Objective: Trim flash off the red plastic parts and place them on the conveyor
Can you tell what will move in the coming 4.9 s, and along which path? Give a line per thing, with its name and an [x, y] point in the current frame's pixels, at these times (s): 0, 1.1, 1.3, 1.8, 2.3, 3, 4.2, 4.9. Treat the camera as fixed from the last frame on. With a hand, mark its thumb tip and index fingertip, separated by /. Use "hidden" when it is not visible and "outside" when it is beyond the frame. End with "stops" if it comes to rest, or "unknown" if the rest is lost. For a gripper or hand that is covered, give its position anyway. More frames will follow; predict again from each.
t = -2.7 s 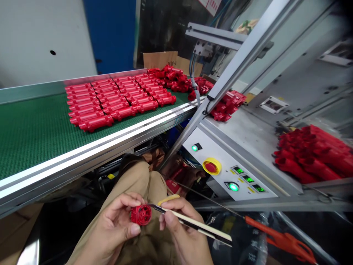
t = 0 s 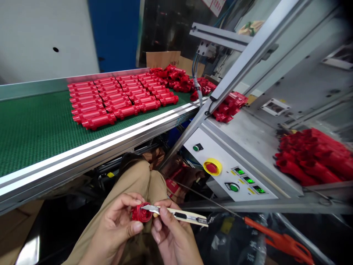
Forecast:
red cylindrical plastic part: [141, 213] [141, 212] [141, 212] [140, 216] [137, 213] [126, 225] [127, 225] [129, 232]
cream utility knife: [176, 215] [179, 236] [179, 236] [164, 245] [204, 228] [184, 244] [178, 242] outside
left hand: [145, 219]/[139, 205] [141, 215]/[140, 204] [141, 215]/[140, 203] [141, 213]/[143, 203] [134, 203]/[141, 198] [130, 199]/[138, 219] [130, 197]/[138, 220] [135, 203]/[136, 227]
right hand: [162, 209]/[157, 207] [156, 233]/[154, 217] [155, 233]/[153, 219] [152, 238]/[143, 230] [175, 214]/[172, 206] [152, 257]/[147, 238] [148, 252]/[146, 235] [142, 237]/[143, 247]

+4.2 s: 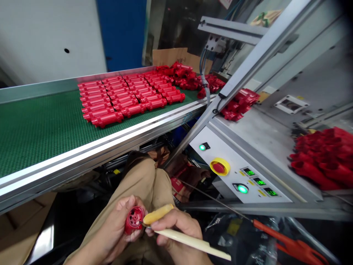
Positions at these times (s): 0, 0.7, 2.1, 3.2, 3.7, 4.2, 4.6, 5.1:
red cylindrical plastic part: [134, 220] [135, 227] [140, 213] [139, 211] [135, 202] [136, 204] stops
cream utility knife: [185, 240] outside [174, 218] [172, 211] [185, 242] [174, 257] [167, 258] [178, 257]
left hand: [137, 194]/[145, 216] [141, 200]/[142, 223] [141, 207]/[149, 203] [141, 207]/[144, 194] [134, 189]/[139, 181] [134, 193]/[134, 182] [134, 194]/[135, 184] [135, 193]/[136, 184]
right hand: [155, 247]/[153, 232] [149, 233]/[150, 243] [147, 222]/[151, 230] [148, 209]/[154, 228] [159, 220]/[152, 214] [157, 251]/[150, 236] [154, 252]/[144, 245] [154, 254]/[149, 241]

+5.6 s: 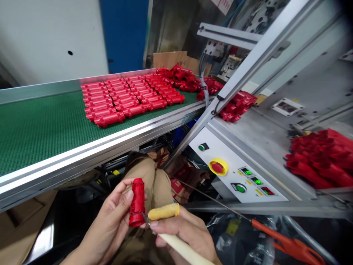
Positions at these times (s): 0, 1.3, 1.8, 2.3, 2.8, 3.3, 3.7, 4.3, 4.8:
red cylindrical plastic part: [137, 202] [140, 212] [140, 214] [134, 198] [133, 201] [132, 202] [131, 202] [136, 202] [135, 203]
cream utility knife: [179, 247] [166, 255] [163, 256] [174, 242] [170, 244] [171, 243] [164, 246] [201, 231] [200, 237]
left hand: [137, 191]/[138, 181] [143, 193]/[154, 192] [143, 195]/[153, 195] [134, 192]/[128, 184] [138, 200]/[124, 191] [138, 203]/[122, 195] [133, 205]/[122, 197] [134, 201]/[129, 188] [133, 198]/[127, 188]
right hand: [154, 241]/[150, 233] [148, 260]/[139, 247] [148, 260]/[141, 254] [160, 232]/[154, 220] [158, 234]/[150, 221] [159, 232]/[153, 222] [155, 233]/[146, 225] [166, 217]/[161, 211] [163, 219]/[159, 214]

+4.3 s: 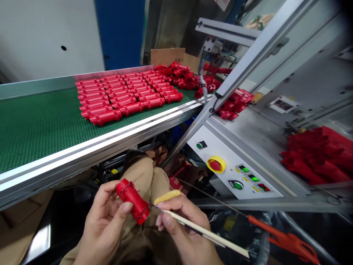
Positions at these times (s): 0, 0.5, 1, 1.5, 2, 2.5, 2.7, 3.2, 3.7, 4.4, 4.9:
red cylindrical plastic part: [133, 201] [132, 203] [130, 202] [134, 205] [133, 201] [139, 205] [141, 208] [140, 210] [143, 212] stops
cream utility knife: [199, 229] [197, 235] [202, 231] [189, 222] [198, 227] [185, 233] [179, 233] [173, 234] [191, 234] [195, 232] [183, 233]
left hand: [131, 200]/[126, 187] [130, 197]/[124, 187] [129, 196]/[122, 186] [132, 208]/[127, 193] [132, 201]/[125, 189] [137, 202]/[131, 194] [139, 205]/[135, 198] [140, 206]/[135, 201] [141, 207]/[138, 200] stops
right hand: [163, 216]/[159, 210] [161, 217]/[157, 213] [167, 216]/[161, 212] [155, 209]/[151, 205] [168, 201]/[164, 205] [158, 215]/[154, 201] [154, 216]/[150, 205] [155, 216]/[147, 206] [161, 217]/[157, 208] [161, 212]/[156, 208] [159, 219]/[154, 208]

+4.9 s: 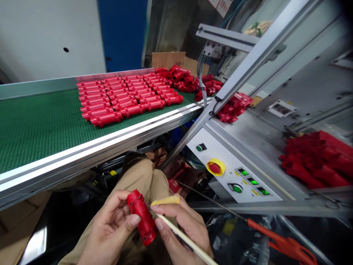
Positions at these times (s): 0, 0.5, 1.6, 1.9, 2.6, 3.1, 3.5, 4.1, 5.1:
red cylindrical plastic part: [142, 216] [138, 211] [146, 209] [145, 212] [145, 213] [144, 215] [141, 215] [146, 218] [151, 217]
cream utility knife: [183, 237] [157, 242] [183, 237] [184, 240] [181, 244] [180, 243] [166, 248] [184, 242] [204, 233]
left hand: [140, 211]/[138, 204] [141, 207]/[136, 199] [140, 206]/[141, 198] [141, 209]/[140, 202] [141, 212]/[139, 205] [141, 214]/[140, 205] [140, 213]/[137, 208] [141, 214]/[140, 207] [139, 208]/[140, 204]
right hand: [159, 222]/[154, 211] [152, 225]/[142, 217] [160, 230]/[153, 214] [158, 230]/[150, 217] [160, 234]/[153, 220] [159, 233]/[153, 222] [152, 229]/[144, 222] [160, 238]/[154, 221] [174, 221]/[167, 210]

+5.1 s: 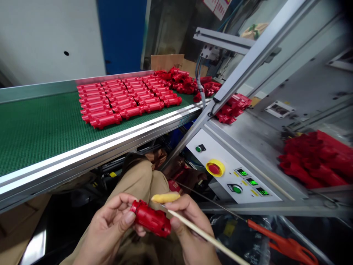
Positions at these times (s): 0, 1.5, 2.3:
cream utility knife: [203, 234] [190, 239] [185, 239]
right hand: [173, 222]/[166, 211] [167, 231]/[160, 219] [164, 236]/[157, 223]

